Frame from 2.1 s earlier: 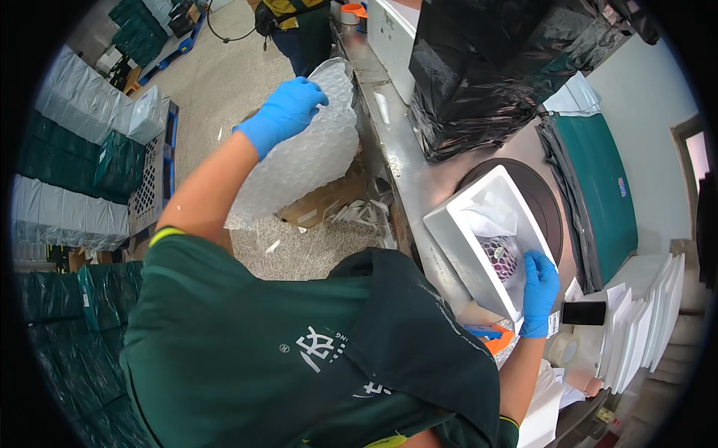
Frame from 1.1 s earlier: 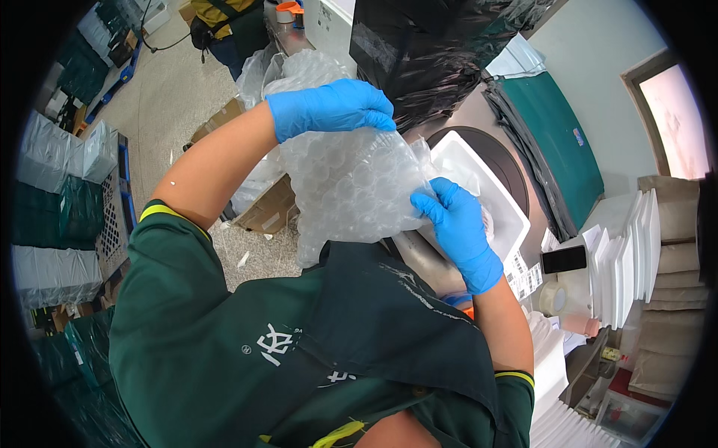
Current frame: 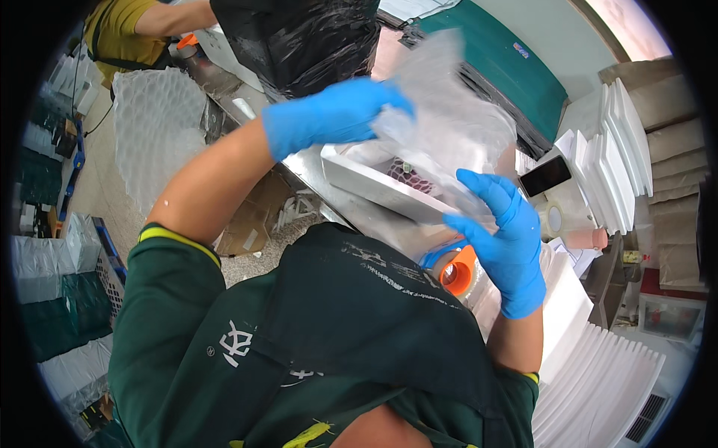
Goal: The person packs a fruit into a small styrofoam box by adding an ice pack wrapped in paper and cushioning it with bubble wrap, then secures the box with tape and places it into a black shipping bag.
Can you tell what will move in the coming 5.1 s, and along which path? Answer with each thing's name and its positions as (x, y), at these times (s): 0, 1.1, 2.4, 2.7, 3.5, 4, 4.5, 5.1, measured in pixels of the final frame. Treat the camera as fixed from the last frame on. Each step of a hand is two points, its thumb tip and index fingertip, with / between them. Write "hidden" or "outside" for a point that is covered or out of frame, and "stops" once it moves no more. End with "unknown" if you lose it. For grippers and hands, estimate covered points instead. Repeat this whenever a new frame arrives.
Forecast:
bubble wrap sheet: (443, 125) (432, 149) (412, 159) stops
bubble wrap sheet: (157, 129) (157, 129) (157, 129) (157, 129) (149, 144) (250, 84) (283, 95) (315, 104)
white styrofoam box: (398, 190) (398, 190) (398, 190) (398, 190) (392, 167) (380, 149) stops
left hand: (390, 120)/(403, 123) (413, 178)/(430, 163) (382, 174)/(389, 140) (378, 155)/(383, 126) (184, 151)/(190, 150) (296, 179)/(294, 168) (244, 123)/(247, 123) (256, 103)/(257, 102)
right hand: (450, 219)/(465, 174) (466, 184)/(476, 166) (429, 169)/(439, 148) (433, 169)/(442, 148) (481, 167)/(484, 146) (296, 225)/(263, 205) (329, 160)/(331, 156) (345, 172)/(346, 169)

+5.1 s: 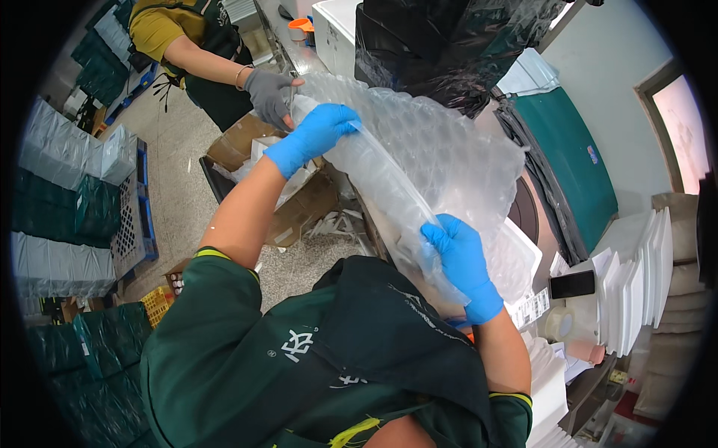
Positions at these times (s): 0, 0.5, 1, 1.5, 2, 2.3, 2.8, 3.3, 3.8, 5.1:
bubble wrap sheet: (432, 168) (606, 232) (504, 232) (501, 232) (503, 232) (503, 237) (503, 234) (504, 233) (503, 231) (505, 249)
left hand: (358, 125)/(359, 124) (248, 52)/(237, 46) (507, 239)/(525, 213) (493, 236)/(508, 211) (493, 235)/(507, 209) (491, 242)/(507, 216) (493, 235)/(508, 208) (493, 235)/(508, 209) unknown
right hand: (421, 229)/(421, 226) (603, 339)/(604, 320) (536, 290)/(538, 286) (470, 299)/(482, 299) (472, 298)/(484, 295) (474, 300)/(486, 300) (475, 302)/(488, 300) (487, 285)/(492, 287) (493, 264)/(497, 266) (555, 251)/(561, 234)

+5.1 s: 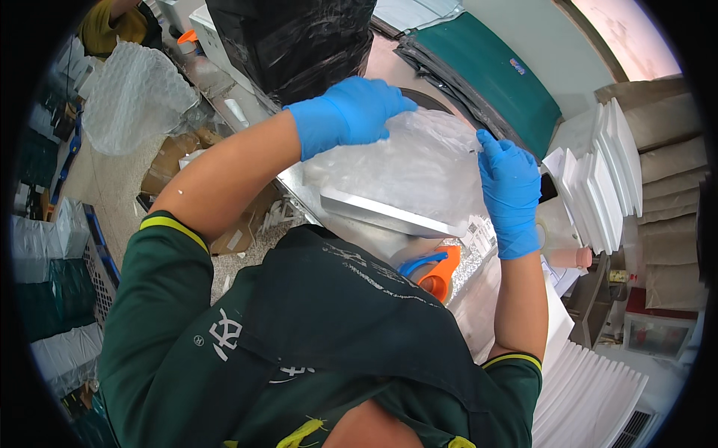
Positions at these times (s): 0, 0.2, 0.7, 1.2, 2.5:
bubble wrap sheet: (409, 166) (462, 122) (400, 157) (419, 178) (425, 188)
white styrofoam box: (395, 196) (395, 196) (395, 196) (410, 180) (421, 184)
left hand: (382, 132)/(411, 105) (409, 81)/(425, 56) (354, 182)/(365, 150) (397, 202)/(407, 165) (391, 212)/(409, 171)
right hand: (484, 156)/(484, 136) (504, 145)/(505, 117) (409, 203)/(409, 187) (436, 186)/(442, 173) (467, 219)/(469, 195)

